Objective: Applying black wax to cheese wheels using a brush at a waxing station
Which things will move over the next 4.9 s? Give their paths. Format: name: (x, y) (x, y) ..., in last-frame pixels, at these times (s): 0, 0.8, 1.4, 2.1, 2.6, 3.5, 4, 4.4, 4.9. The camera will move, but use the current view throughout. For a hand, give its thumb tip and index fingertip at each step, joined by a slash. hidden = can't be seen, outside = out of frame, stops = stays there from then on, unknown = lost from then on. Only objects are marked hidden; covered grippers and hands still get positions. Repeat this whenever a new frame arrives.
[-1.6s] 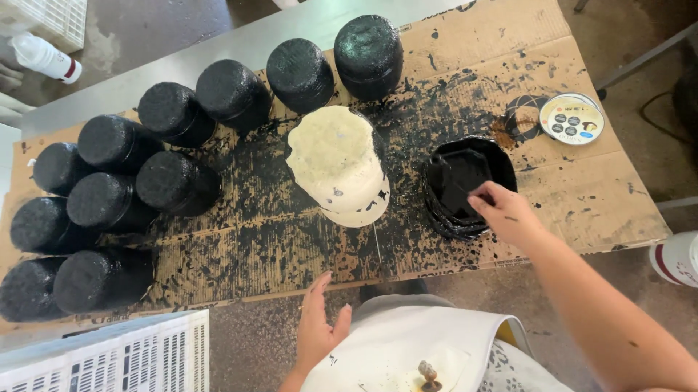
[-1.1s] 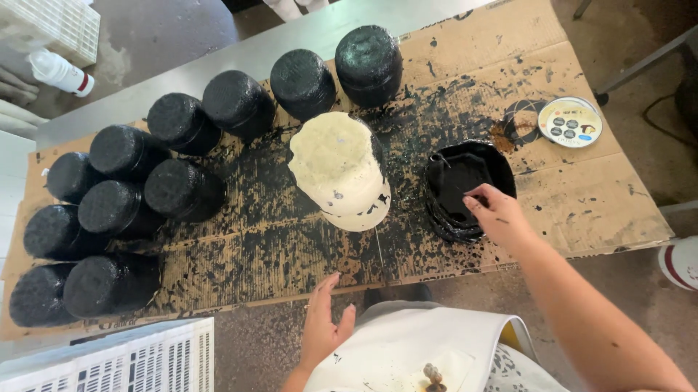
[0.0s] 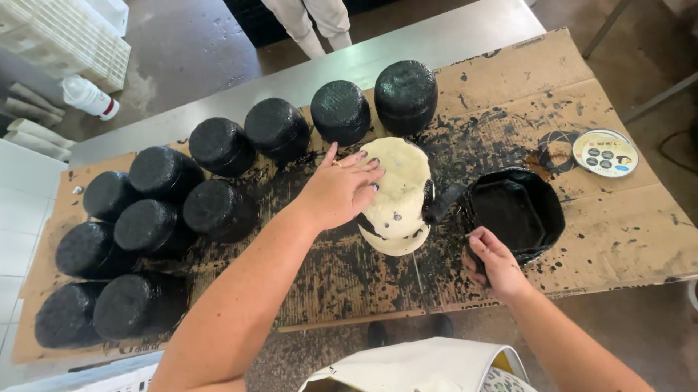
small wax-coated paint roller: (458, 210) (444, 214) (417, 236) (399, 233) (423, 238) (412, 251) (408, 244) (418, 240) (438, 224)
pale cheese wheel with black wax coating: (394, 187) (392, 188) (385, 190) (377, 189) (386, 188) (384, 188) (388, 190) stops
left hand: (374, 189)/(380, 176) (370, 183)/(382, 177) (363, 172)/(375, 180) (359, 167)/(334, 182) (362, 178)/(373, 172) (357, 179)/(371, 175) (360, 180)/(375, 173) stops
right hand: (474, 236)/(469, 237) (451, 251)/(448, 252) (422, 279)/(428, 268) (405, 274)/(410, 269) (422, 276)/(420, 277) (407, 286)/(413, 282) (411, 280)/(414, 273) (422, 275)/(422, 275) (441, 262)/(440, 265)

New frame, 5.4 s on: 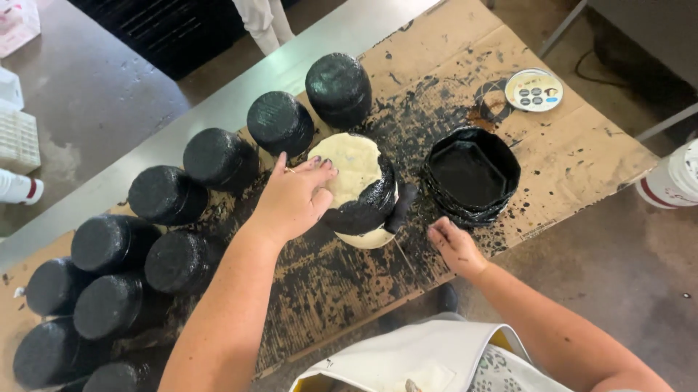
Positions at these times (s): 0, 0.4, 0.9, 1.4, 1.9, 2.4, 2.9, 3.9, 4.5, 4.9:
small wax-coated paint roller: (409, 209) (407, 189) (404, 177) (402, 153) (438, 178) (399, 226) (393, 227) (394, 236) (411, 208) (470, 157)
left hand: (324, 192)/(337, 175) (334, 190)/(336, 171) (338, 191)/(338, 172) (340, 192)/(337, 174) (352, 187)/(348, 171) (347, 186)/(349, 168) (346, 187)/(351, 166) (345, 183)/(351, 167) (342, 185)/(348, 170) (347, 200)/(333, 168)
right hand: (431, 231)/(431, 233) (435, 212)/(438, 213) (432, 190)/(432, 196) (430, 176)/(429, 183) (458, 204)/(459, 194) (422, 249)/(425, 243) (425, 251)/(426, 237) (415, 257)/(421, 247) (441, 234)/(441, 218) (488, 180)/(486, 169)

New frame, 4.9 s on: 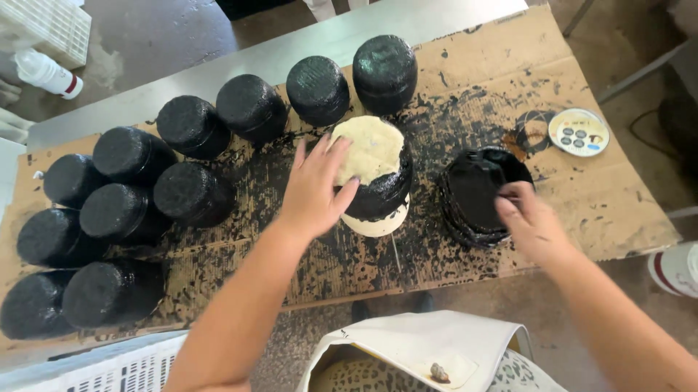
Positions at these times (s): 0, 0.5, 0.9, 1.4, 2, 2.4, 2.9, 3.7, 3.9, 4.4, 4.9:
small wax-coated paint roller: (489, 174) (490, 196) (492, 205) (484, 204) (521, 170) (434, 142) (394, 131) (372, 149) (337, 141) (322, 147) (347, 157)
left hand: (355, 178)/(352, 144) (335, 281)/(318, 259) (347, 289)/(329, 265) (363, 289)/(345, 263) (362, 295)/(347, 266) (352, 291)/(342, 264) (310, 301)/(318, 280) (280, 299)/(309, 286) (279, 324)/(315, 298) (215, 343)/(283, 316) (154, 344)/(247, 313)
right hand: (499, 202)/(500, 191) (514, 206)/(514, 205) (517, 217)/(513, 216) (510, 224)/(504, 223) (547, 203)/(539, 203) (474, 170)/(462, 160) (429, 147)/(426, 144) (408, 165)/(408, 164) (372, 161)/(373, 159) (357, 164)/(357, 158) (399, 189)/(377, 162)

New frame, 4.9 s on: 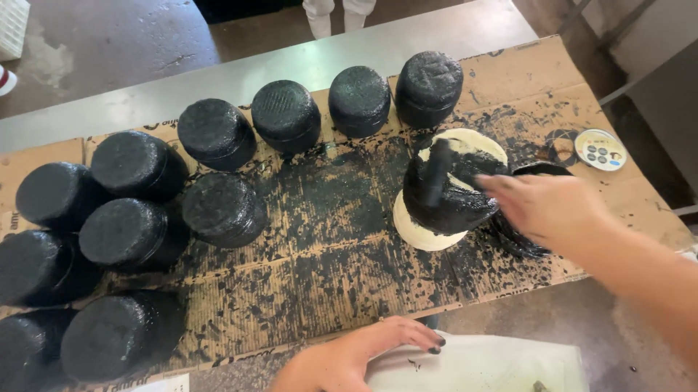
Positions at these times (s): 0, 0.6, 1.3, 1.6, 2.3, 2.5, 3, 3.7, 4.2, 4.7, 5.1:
small wax-coated paint roller: (446, 172) (464, 149) (441, 138) (473, 152) (433, 145) (436, 142) (438, 123) (455, 119) (516, 130) (448, 120) (501, 130)
left hand: outside/(435, 349) (375, 390)/(425, 347) (368, 376)/(417, 342) (344, 349)/(388, 330) (364, 333)/(417, 315) (389, 329)/(435, 308) (447, 313)/(451, 286) (497, 290)/(488, 269) (416, 315)/(424, 309) (497, 342)/(490, 298) (475, 347)/(482, 307)
right hand: (513, 204)/(485, 177) (516, 170)/(507, 162) (489, 165)/(477, 145) (524, 165)/(508, 150) (497, 158)/(465, 140) (508, 140)/(468, 135) (477, 110)/(469, 113) (498, 114)/(484, 114) (566, 127)/(552, 126) (507, 140)/(474, 119) (574, 145)/(531, 125)

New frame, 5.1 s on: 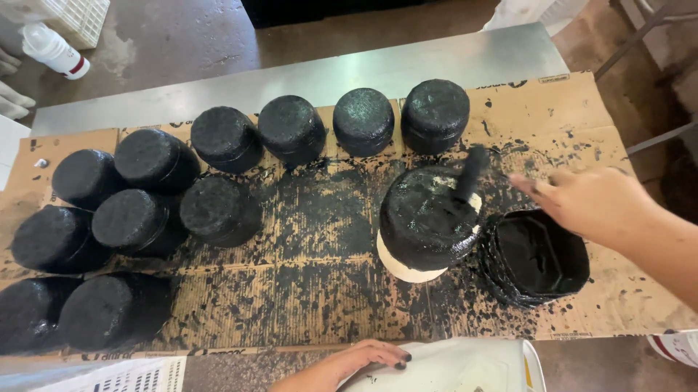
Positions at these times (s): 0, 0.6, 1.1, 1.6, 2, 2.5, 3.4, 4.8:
small wax-coated paint roller: (482, 173) (475, 160) (484, 172) (508, 187) (508, 194) (494, 237) (440, 257) (366, 244)
left hand: outside/(406, 359) outside/(409, 361) outside/(408, 357) outside/(401, 355) outside/(397, 357) (363, 373)/(394, 348) (386, 380)/(417, 362) (296, 331)/(329, 325)
right hand: (555, 200)/(512, 173) (533, 188)/(508, 165) (559, 213)/(512, 178) (596, 222)/(554, 186) (546, 232)/(555, 212) (538, 267)/(537, 254) (486, 286)/(492, 273) (399, 273)/(403, 264)

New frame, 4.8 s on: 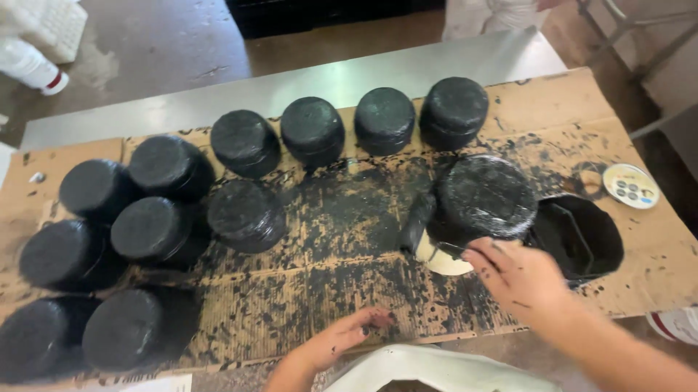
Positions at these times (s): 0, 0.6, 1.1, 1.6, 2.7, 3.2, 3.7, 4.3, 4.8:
small wax-coated paint roller: (426, 233) (331, 135) (326, 124) (324, 120) (321, 119) (346, 229) (659, 245) (573, 285) (586, 294)
left hand: (368, 325)/(392, 319) (300, 378)/(321, 355) (309, 373)/(318, 368) (301, 378)/(317, 359) unknown
right hand: (469, 258)/(466, 251) (341, 161)/(344, 155) (334, 144)/(334, 154) (331, 141)/(332, 148) (326, 140)/(327, 142) (375, 259)/(368, 257) (654, 297)/(644, 291) (582, 315)/(572, 314) (602, 267)/(588, 260)

